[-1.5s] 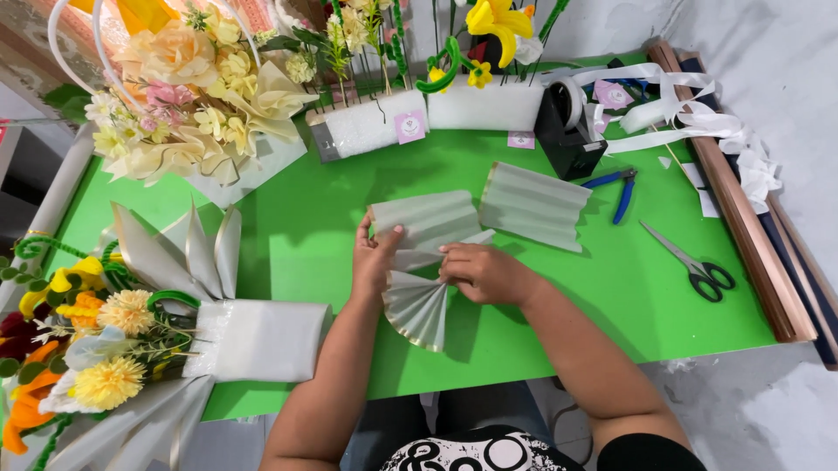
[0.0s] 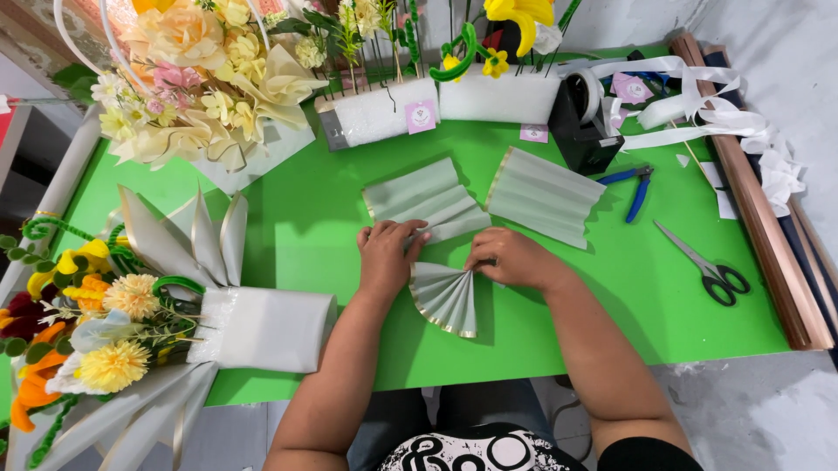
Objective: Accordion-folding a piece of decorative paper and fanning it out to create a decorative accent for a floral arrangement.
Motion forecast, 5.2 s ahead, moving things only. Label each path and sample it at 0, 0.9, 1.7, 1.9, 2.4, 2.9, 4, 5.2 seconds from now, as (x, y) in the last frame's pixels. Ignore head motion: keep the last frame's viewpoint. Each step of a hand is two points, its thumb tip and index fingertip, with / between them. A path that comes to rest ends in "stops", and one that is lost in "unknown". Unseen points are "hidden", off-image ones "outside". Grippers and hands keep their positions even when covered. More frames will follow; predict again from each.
pleated gold-edged paper fan: (444, 296) (450, 299) (483, 194) (482, 194) (483, 194) (483, 194) (477, 196) (476, 198)
creased gold-edged paper sheet: (424, 203) (428, 201) (444, 210) (443, 210) stops
left hand: (426, 237)/(424, 225) (431, 254)/(433, 244) (437, 271)/(443, 262) (440, 259)/(447, 254) (440, 266)/(445, 257) (439, 268)/(444, 257) (439, 274)/(446, 260) (439, 275)/(440, 269)
right hand: (475, 269)/(474, 270) (476, 271)/(475, 270) (469, 215)/(467, 204) (470, 217)/(468, 201) (470, 217)/(467, 200) (469, 217)/(466, 202) (468, 222)/(466, 201) (465, 223)/(464, 201)

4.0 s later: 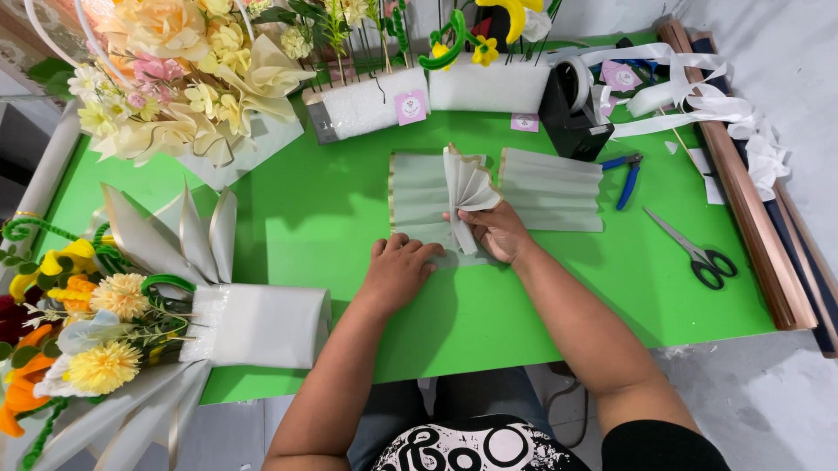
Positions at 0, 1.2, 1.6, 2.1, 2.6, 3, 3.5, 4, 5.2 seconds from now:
left hand: (431, 267)/(437, 254) (431, 269)/(432, 263) (431, 268)/(438, 253) (431, 269)/(438, 252) (432, 269)/(436, 257) (431, 269)/(436, 259) (429, 256)/(433, 247) (435, 254)/(434, 252) (432, 273)/(425, 272)

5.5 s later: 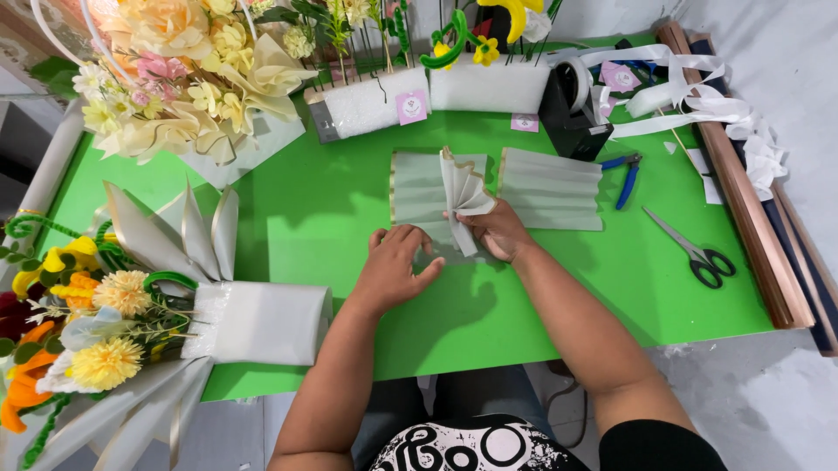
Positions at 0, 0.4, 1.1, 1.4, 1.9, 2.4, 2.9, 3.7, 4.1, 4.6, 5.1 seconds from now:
pleated gold-edged paper fan: (463, 192) (464, 192) (462, 192) (461, 192) (464, 191) (462, 191) (463, 192) (462, 192) (463, 193) (532, 173) (526, 186)
left hand: (437, 262)/(424, 255) (424, 244)/(417, 245) (423, 237)/(415, 235) (430, 240)/(429, 236) (437, 251)/(426, 253) (443, 246)/(442, 242) (467, 285)/(483, 275) (509, 375)/(511, 372) (509, 347)/(497, 339) (429, 256)/(430, 245) (417, 242)/(413, 231)
right hand: (455, 216)/(457, 198) (455, 218)/(456, 196) (455, 218)/(456, 196) (455, 218)/(455, 197) (456, 217)/(456, 197) (455, 218)/(455, 197) (455, 217)/(455, 197) (455, 217)/(455, 200) (455, 218)/(455, 199) (501, 199)/(499, 195) (503, 202)/(501, 192)

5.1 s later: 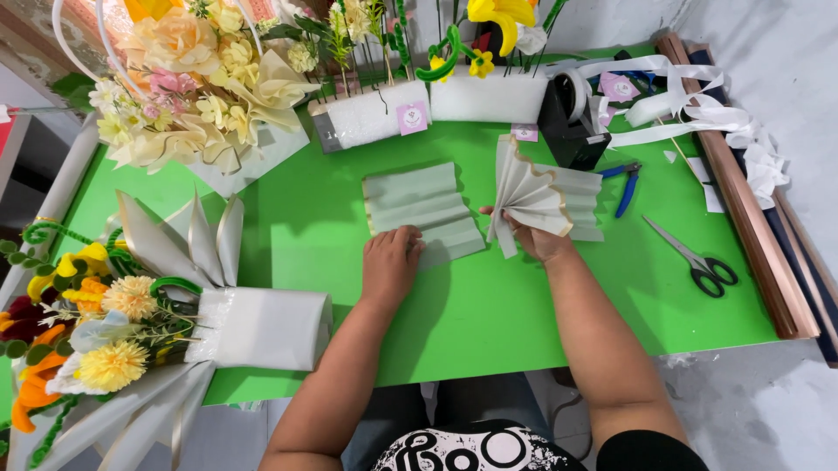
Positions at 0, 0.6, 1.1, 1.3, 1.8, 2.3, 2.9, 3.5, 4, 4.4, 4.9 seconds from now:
pleated gold-edged paper fan: (526, 194) (431, 289) (436, 287) (440, 282) (438, 277) (436, 266) stops
creased gold-edged paper sheet: (423, 213) (424, 204) (430, 197) (432, 199) (428, 199) (435, 200) stops
left hand: (420, 249)/(416, 238) (423, 248)/(420, 232) (418, 236)/(423, 223) (429, 251)/(430, 235) (427, 252)/(432, 238) (419, 252)/(418, 221) (417, 245)/(418, 241) (419, 242)/(419, 238) (417, 247)/(411, 250) (417, 247)/(417, 243) (413, 246)/(416, 233)
right hand: (503, 209)/(501, 199) (461, 270)/(459, 268) (465, 263)/(466, 264) (464, 253)/(466, 256) (462, 249)/(462, 248) (463, 244)/(461, 241) (465, 239)/(456, 230) (464, 240)/(458, 229) (465, 238)/(462, 237) (465, 240)/(463, 237) (465, 239)/(457, 232)

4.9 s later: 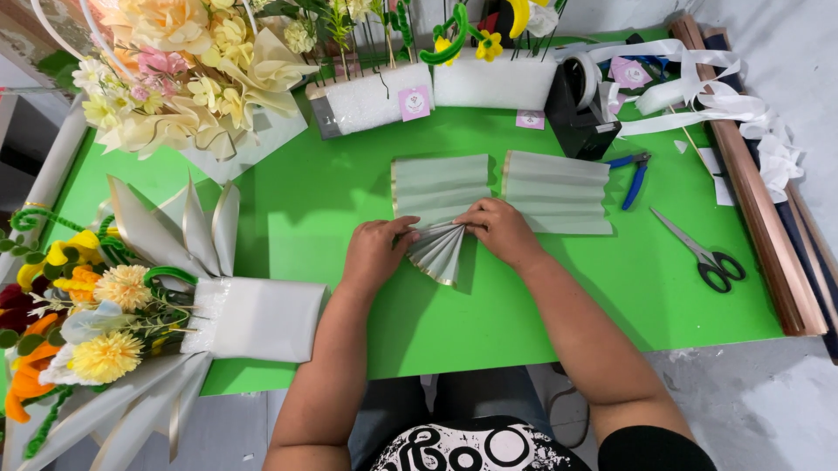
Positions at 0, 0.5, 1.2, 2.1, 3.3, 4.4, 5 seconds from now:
creased gold-edged paper sheet: (440, 190) (438, 191) (432, 190) (432, 192) (436, 200) (438, 208) (436, 214)

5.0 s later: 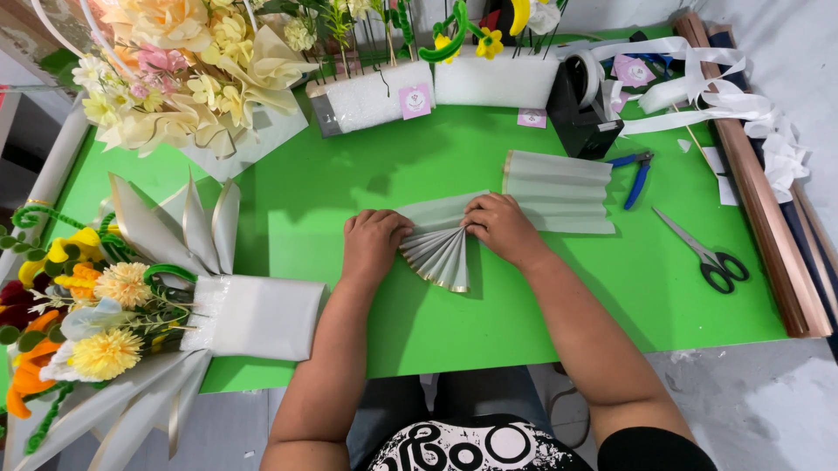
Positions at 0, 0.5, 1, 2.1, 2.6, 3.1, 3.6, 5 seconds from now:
pleated gold-edged paper fan: (439, 255) (438, 253) (440, 251) (428, 229) (420, 207) (413, 209) (411, 218) (403, 200)
left hand: (409, 231)/(409, 227) (407, 230)/(404, 227) (402, 226)/(405, 219) (380, 206)/(385, 185) (449, 246)/(441, 220) (447, 234)/(427, 209) (451, 243)/(422, 233) (427, 228)/(416, 203)
right hand: (468, 230)/(468, 226) (466, 228)/(456, 206) (470, 227)/(469, 223) (464, 215)/(465, 215) (450, 218)/(456, 217) (443, 225)/(447, 225) (437, 232)/(442, 230) (434, 229)/(436, 225)

